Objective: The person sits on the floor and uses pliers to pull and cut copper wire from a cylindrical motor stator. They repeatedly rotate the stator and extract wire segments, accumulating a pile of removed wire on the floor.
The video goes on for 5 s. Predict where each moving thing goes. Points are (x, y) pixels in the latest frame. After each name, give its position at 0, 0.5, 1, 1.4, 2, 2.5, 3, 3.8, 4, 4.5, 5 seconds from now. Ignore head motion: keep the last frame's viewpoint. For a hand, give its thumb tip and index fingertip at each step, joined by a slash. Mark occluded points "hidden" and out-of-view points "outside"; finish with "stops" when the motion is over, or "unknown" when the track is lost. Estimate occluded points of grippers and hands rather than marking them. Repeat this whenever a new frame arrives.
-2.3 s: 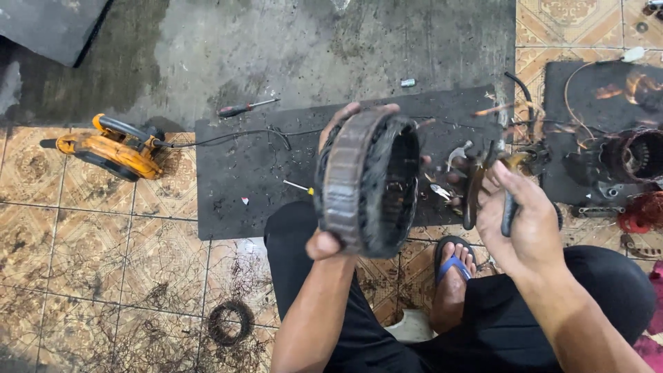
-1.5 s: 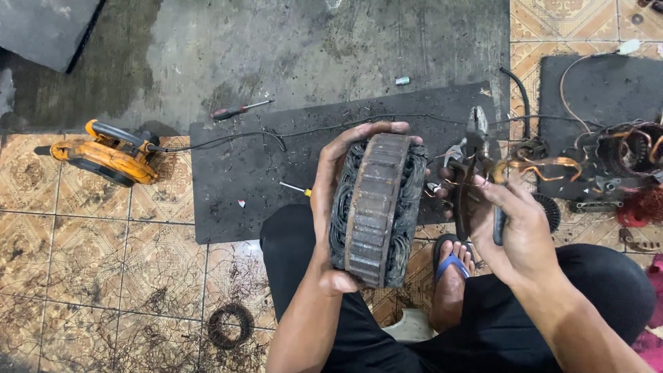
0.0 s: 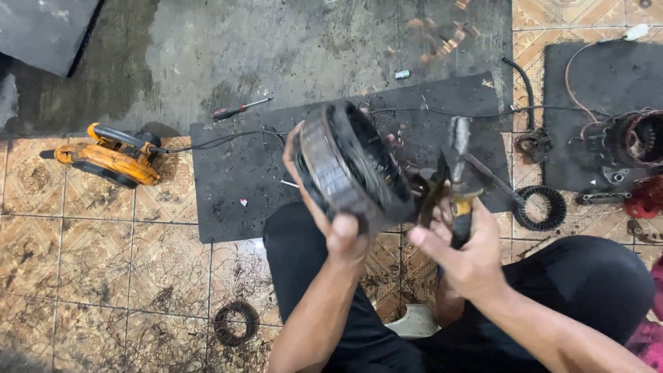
cylindrical motor stator with copper windings: (354, 168) (415, 144) (406, 154) (406, 151) (422, 143) (437, 147) (443, 151) (467, 146) (484, 145) (496, 157) (488, 153)
pliers with yellow and black handles: (454, 186) (516, 146) (513, 139) (511, 134) (527, 140) (565, 156) (576, 173) (610, 131) (593, 128) (566, 98) (573, 123)
left hand: (351, 226)/(304, 131) (296, 220)/(315, 148) (305, 168)/(330, 130) (332, 153)/(372, 142) (347, 139)/(407, 134) (362, 146)/(440, 147) (363, 150)/(436, 158) (380, 168)/(457, 143) (401, 177)/(471, 156) (414, 202)/(435, 167) (401, 182)/(442, 159)
right hand: (414, 233)/(433, 220) (450, 211)/(456, 168) (451, 204)/(463, 167) (451, 193)/(492, 177) (443, 195)/(499, 153) (463, 195)/(536, 149) (473, 196)/(538, 146) (518, 179)/(543, 154) (525, 175)/(564, 167) (526, 182)/(534, 142) (508, 184)/(532, 149)

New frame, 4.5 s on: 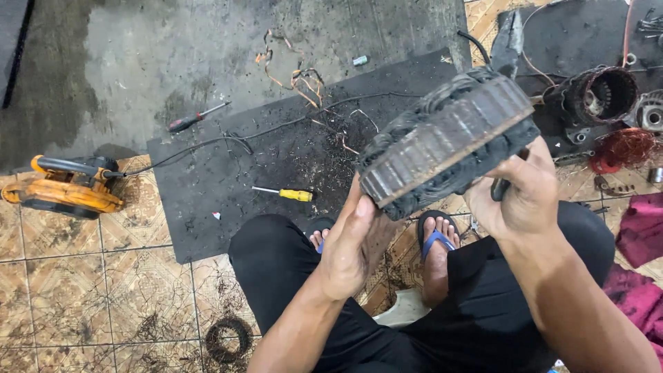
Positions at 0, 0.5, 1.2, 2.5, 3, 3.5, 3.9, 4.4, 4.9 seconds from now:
cylindrical motor stator with copper windings: (446, 143) (437, 140) (428, 167) (370, 164) (442, 162) (431, 186) (387, 206) (336, 170) (308, 143)
pliers with yellow and black handles: (508, 73) (517, 98) (519, 111) (497, 148) (570, 124) (516, 166) (534, 136) (464, 186) (414, 219)
left hand: (368, 202)/(387, 160) (351, 183)/(392, 152) (346, 181)/(403, 152) (375, 252)/(305, 116) (389, 195)/(356, 115) (385, 199)/(396, 178) (316, 236)/(381, 156) (264, 230)/(314, 172) (230, 185)/(293, 139)
right hand: (480, 164)/(482, 122) (462, 169)/(482, 130) (448, 169)/(475, 129) (494, 216)/(498, 194) (484, 179)/(533, 179) (461, 226)/(475, 151) (549, 145)/(534, 124) (456, 200)/(468, 210) (414, 261)/(425, 230)

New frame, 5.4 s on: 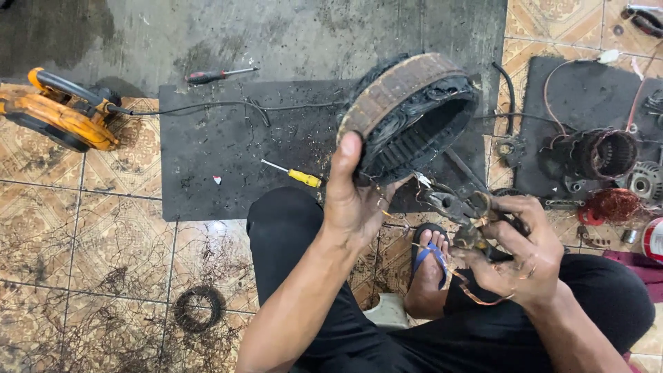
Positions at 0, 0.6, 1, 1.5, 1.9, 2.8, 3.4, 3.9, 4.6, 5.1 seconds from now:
cylindrical motor stator with copper windings: (408, 118) (427, 133) (424, 135) (425, 139) (423, 135) (430, 134) (420, 124) (428, 128) (420, 116) (410, 147)
pliers with yellow and black handles: (471, 216) (490, 210) (476, 219) (463, 209) (453, 199) (442, 200) (438, 187) (439, 194) (433, 180) (468, 220)
left hand: (354, 142)/(384, 111) (371, 146)/(404, 125) (365, 135)/(397, 120) (375, 144)/(407, 126) (384, 133)/(414, 121) (416, 137)/(408, 131) (405, 116)/(403, 124) (411, 127)/(396, 132) (399, 114)/(398, 109) (343, 132)/(374, 109)
right hand: (466, 240)/(481, 233) (477, 240)/(508, 233) (450, 242)/(483, 223) (457, 231)/(482, 220) (447, 220)/(474, 221) (427, 214)/(439, 203) (428, 209)/(446, 198) (429, 203)/(441, 221) (426, 191)/(438, 199) (459, 235)/(461, 213)

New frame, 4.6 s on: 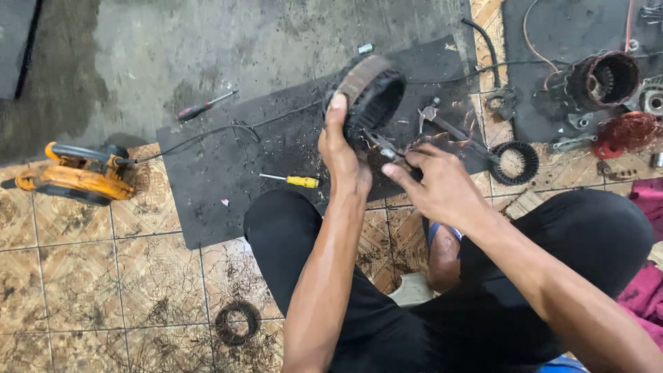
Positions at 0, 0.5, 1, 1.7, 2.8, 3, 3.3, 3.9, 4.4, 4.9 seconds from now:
cylindrical motor stator with copper windings: (366, 98) (347, 132) (358, 168) (367, 121) (360, 113) (336, 117) (385, 137) (470, 139) (423, 127) (407, 175)
pliers with yellow and black handles: (396, 155) (427, 186) (447, 230) (412, 212) (426, 217) (473, 190) (528, 126) (548, 103) (505, 123) (456, 177)
left hand: (341, 102)/(347, 96) (280, 135)/(307, 106) (277, 165)/(314, 127) (304, 152)/(345, 124) (279, 144)/(334, 126) (259, 136)/(312, 131) (304, 127)/(356, 140) (416, 166)/(427, 121) (450, 172)/(374, 96) (401, 256)/(351, 112)
right hand: (389, 168)/(407, 173) (421, 203)/(421, 181) (470, 208)/(452, 204) (435, 214)/(418, 200) (450, 222)/(430, 210) (499, 204)/(481, 208) (496, 178)/(525, 166) (520, 123)/(514, 120) (524, 114)/(487, 121) (477, 171)/(444, 164)

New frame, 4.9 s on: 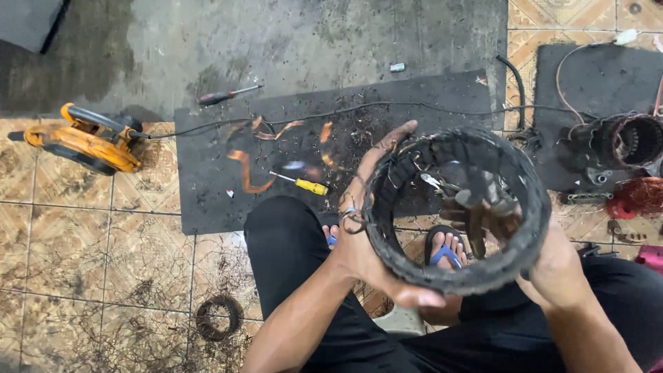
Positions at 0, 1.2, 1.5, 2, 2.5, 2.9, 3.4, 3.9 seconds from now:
cylindrical motor stator with copper windings: (457, 210) (454, 188) (507, 187) (480, 223) (457, 187) (410, 143) (393, 148) (409, 178)
pliers with yellow and black handles: (485, 216) (553, 174) (618, 165) (492, 205) (647, 188) (501, 196) (451, 226) (453, 262)
left hand: (438, 295)/(405, 134) (443, 268)/(407, 149) (477, 242)/(449, 156) (443, 196)/(456, 188) (392, 198)/(437, 175) (350, 197)/(392, 148) (334, 225)/(383, 127) (388, 181)/(404, 122)
right hand: (510, 214)/(473, 200) (517, 229)/(514, 210) (532, 213)/(568, 198) (493, 255)/(507, 197) outside/(658, 166) (505, 214)/(504, 210) (442, 256)/(455, 236) (473, 267)/(447, 246)

